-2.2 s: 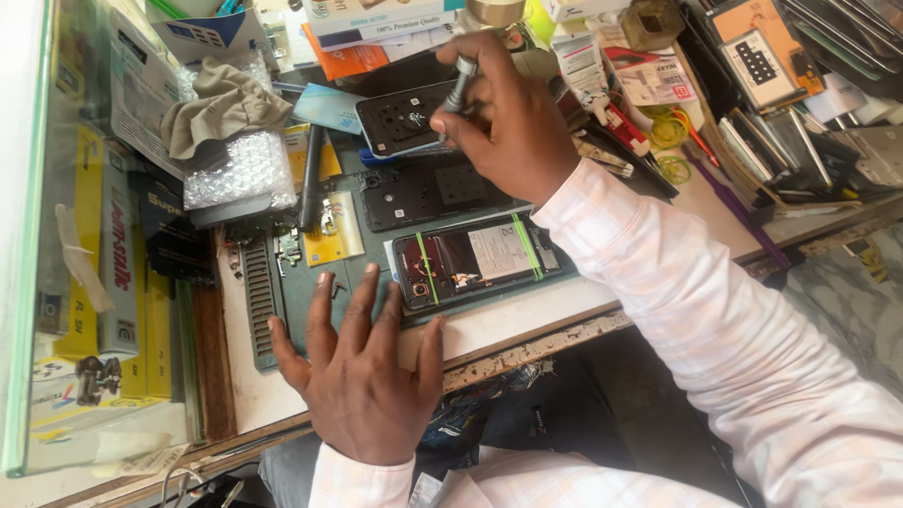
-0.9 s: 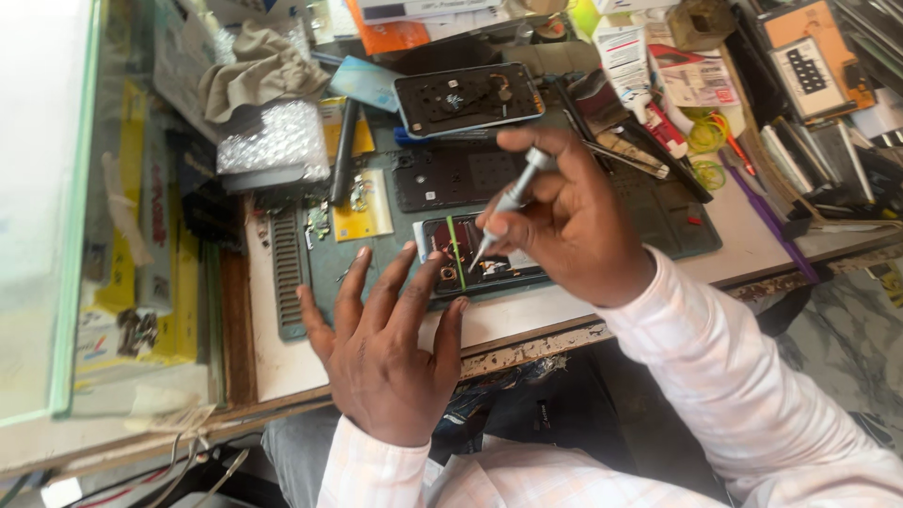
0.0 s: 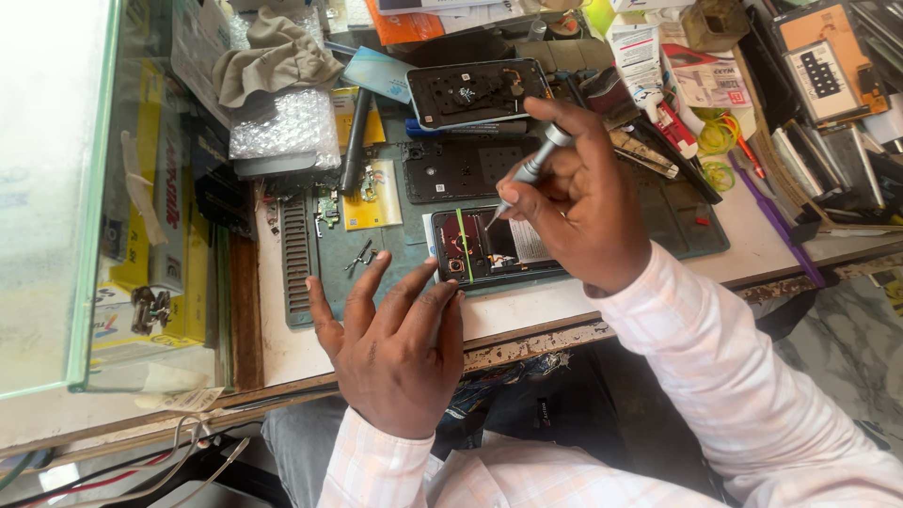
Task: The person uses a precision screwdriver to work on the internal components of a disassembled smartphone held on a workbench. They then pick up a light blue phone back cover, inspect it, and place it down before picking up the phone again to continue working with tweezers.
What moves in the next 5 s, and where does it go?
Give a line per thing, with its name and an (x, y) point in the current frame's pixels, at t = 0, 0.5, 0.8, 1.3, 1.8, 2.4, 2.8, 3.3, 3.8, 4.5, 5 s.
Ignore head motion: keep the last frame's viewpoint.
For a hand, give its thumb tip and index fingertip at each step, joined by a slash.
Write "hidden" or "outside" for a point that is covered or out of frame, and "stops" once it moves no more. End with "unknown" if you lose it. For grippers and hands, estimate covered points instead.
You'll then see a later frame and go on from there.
silver precision screwdriver: (529, 171) (497, 177) (483, 174) (480, 176) (480, 177) (479, 179) (479, 179) (468, 193) (459, 190) (448, 198) (462, 192)
right hand: (508, 192)/(534, 104) (481, 198)/(498, 108) (466, 198)/(479, 108) (466, 197)/(477, 115) (464, 196)/(476, 117) (463, 200)/(472, 119) (464, 200)/(475, 120) (451, 224)/(449, 139) (448, 210)/(430, 139) (440, 223)/(414, 150) (455, 215)/(439, 148)

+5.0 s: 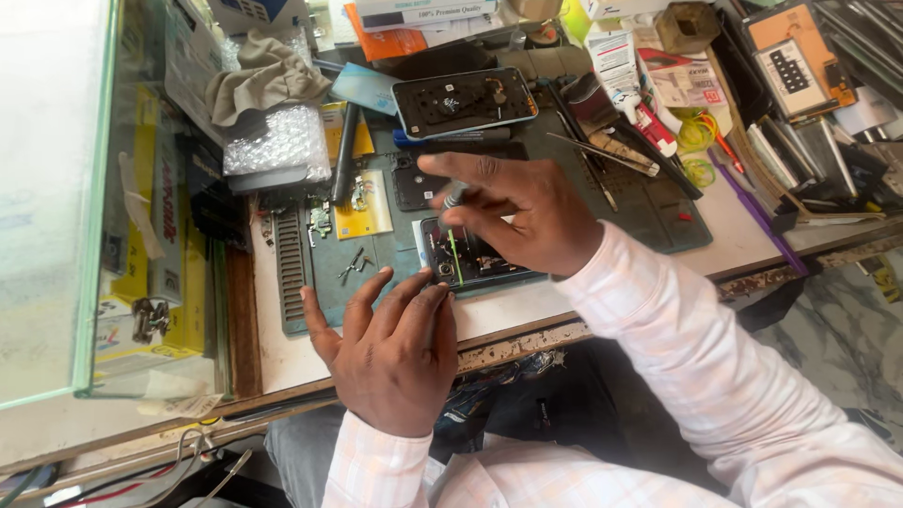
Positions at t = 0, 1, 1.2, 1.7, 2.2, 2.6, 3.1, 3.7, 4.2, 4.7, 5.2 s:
silver precision screwdriver: (453, 199) (448, 211) (486, 196) (505, 251) (501, 253) (510, 246) (508, 211) (488, 217) stops
right hand: (447, 221)/(429, 158) (439, 237)/(429, 164) (470, 219)/(485, 145) (494, 272)/(521, 192) (496, 274)/(514, 193) (503, 264)/(525, 184) (500, 229)/(509, 155) (492, 238)/(477, 174) (481, 241)/(463, 172) (468, 239)/(454, 176) (470, 233)/(464, 168)

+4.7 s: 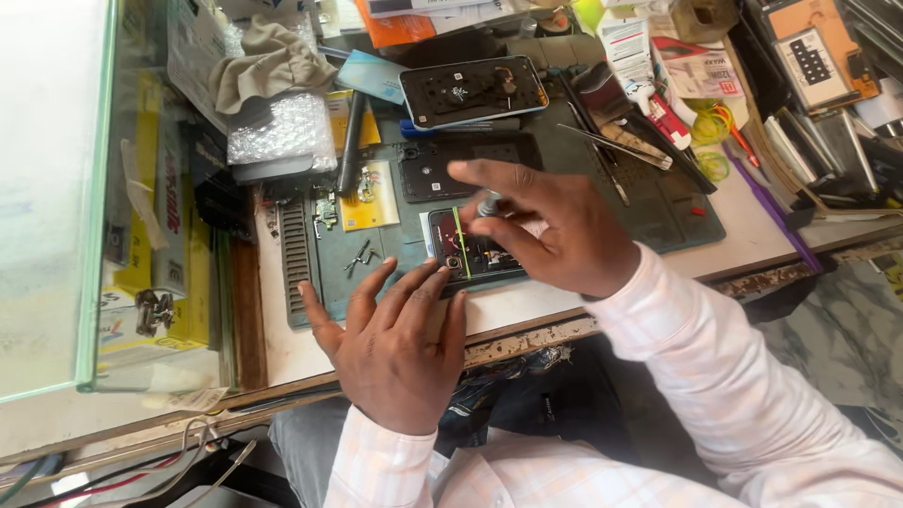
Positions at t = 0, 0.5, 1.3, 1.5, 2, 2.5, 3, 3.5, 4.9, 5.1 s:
silver precision screwdriver: (491, 207) (494, 203) (511, 200) (508, 208) (506, 212) (508, 210) (507, 212) (529, 191) (534, 128) (524, 198)
right hand: (474, 228)/(460, 162) (476, 223)/(471, 155) (498, 220)/(510, 149) (493, 224)/(504, 154) (491, 228)/(499, 161) (492, 225)/(504, 158) (490, 229)/(500, 162) (511, 197)/(528, 129) (519, 139)/(544, 60) (509, 214)/(522, 126)

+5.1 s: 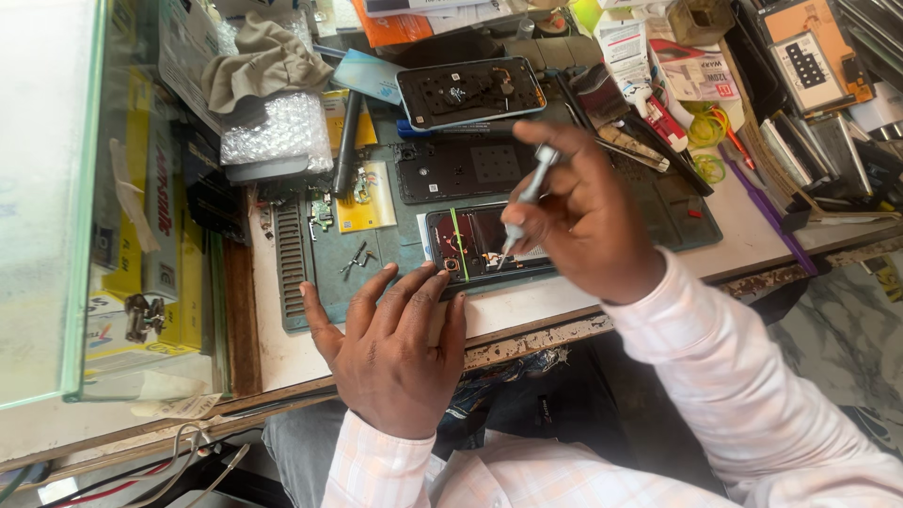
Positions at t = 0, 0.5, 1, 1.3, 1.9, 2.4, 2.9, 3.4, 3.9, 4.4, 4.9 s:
silver precision screwdriver: (526, 200) (501, 206) (479, 206) (479, 202) (482, 202) (483, 203) (481, 207) (469, 235) (471, 236) stops
left hand: (456, 298)/(440, 277) (455, 295)/(439, 275) (457, 297)/(411, 245) (458, 296)/(422, 252) (456, 297)/(433, 263) (458, 297)/(432, 265) stops
right hand: (511, 216)/(524, 128) (486, 226)/(493, 143) (461, 231)/(463, 149) (460, 228)/(465, 144) (464, 227)/(469, 143) (465, 227)/(470, 143) (462, 231)/(469, 147) (462, 272)/(456, 185) (474, 261)/(466, 185) (477, 261)/(464, 195) (483, 261)/(469, 188)

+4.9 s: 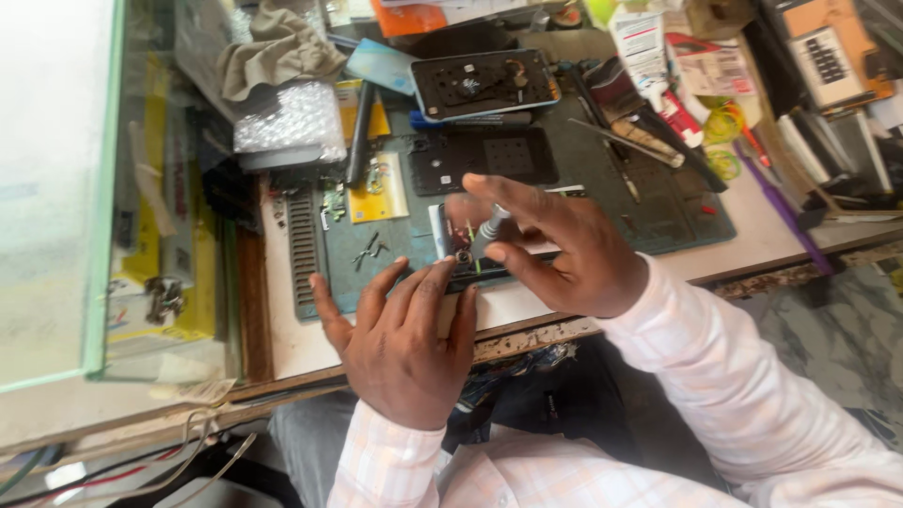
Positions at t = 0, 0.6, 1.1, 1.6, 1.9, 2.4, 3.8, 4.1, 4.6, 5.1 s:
silver precision screwdriver: (490, 229) (491, 231) (486, 234) (517, 105) (496, 120) (505, 205) (495, 239) (498, 233) (506, 158) (504, 159)
left hand: (467, 289)/(445, 264) (466, 288)/(447, 264) (463, 287)/(444, 262) (461, 289)/(449, 269) (463, 289)/(449, 270) (457, 289)/(444, 259) (445, 285)/(452, 269) (455, 285)/(445, 264) (464, 288)/(444, 267) (464, 287)/(445, 269)
right hand: (494, 255)/(482, 180) (471, 262)/(473, 185) (479, 263)/(473, 196) (508, 120)/(511, 47) (487, 140)/(487, 75) (493, 231)/(502, 144) (495, 261)/(502, 185) (492, 258)/(504, 181) (492, 175)/(491, 101) (490, 182)/(487, 108)

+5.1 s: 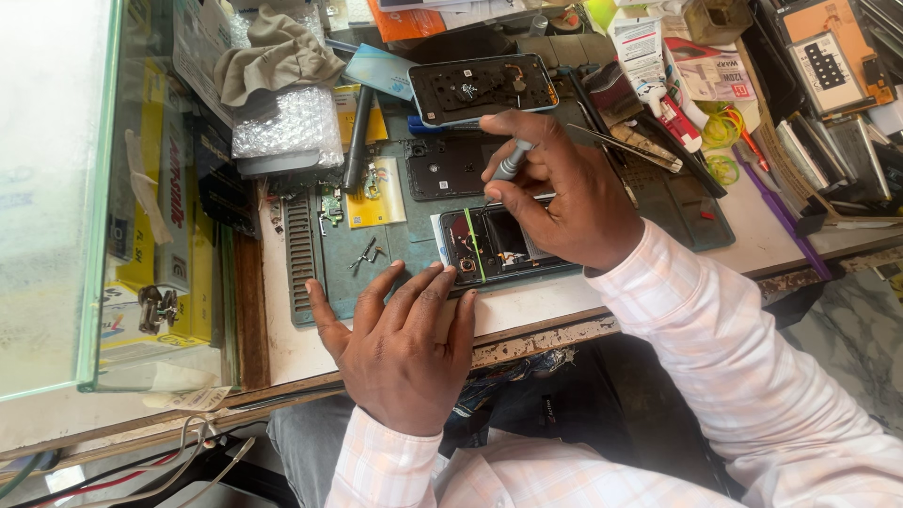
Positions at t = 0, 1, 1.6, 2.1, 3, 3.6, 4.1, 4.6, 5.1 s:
silver precision screwdriver: (508, 167) (506, 167) (501, 176) (507, 171) (525, 107) (517, 99) (522, 103) (523, 127) (512, 235)
right hand: (494, 190)/(492, 117) (493, 198)/(487, 123) (483, 198)/(470, 124) (486, 200)/(485, 128) (516, 125)/(524, 45) (501, 107)/(516, 41) (503, 117)/(521, 52) (504, 138)/(522, 66) (501, 249)/(520, 174)

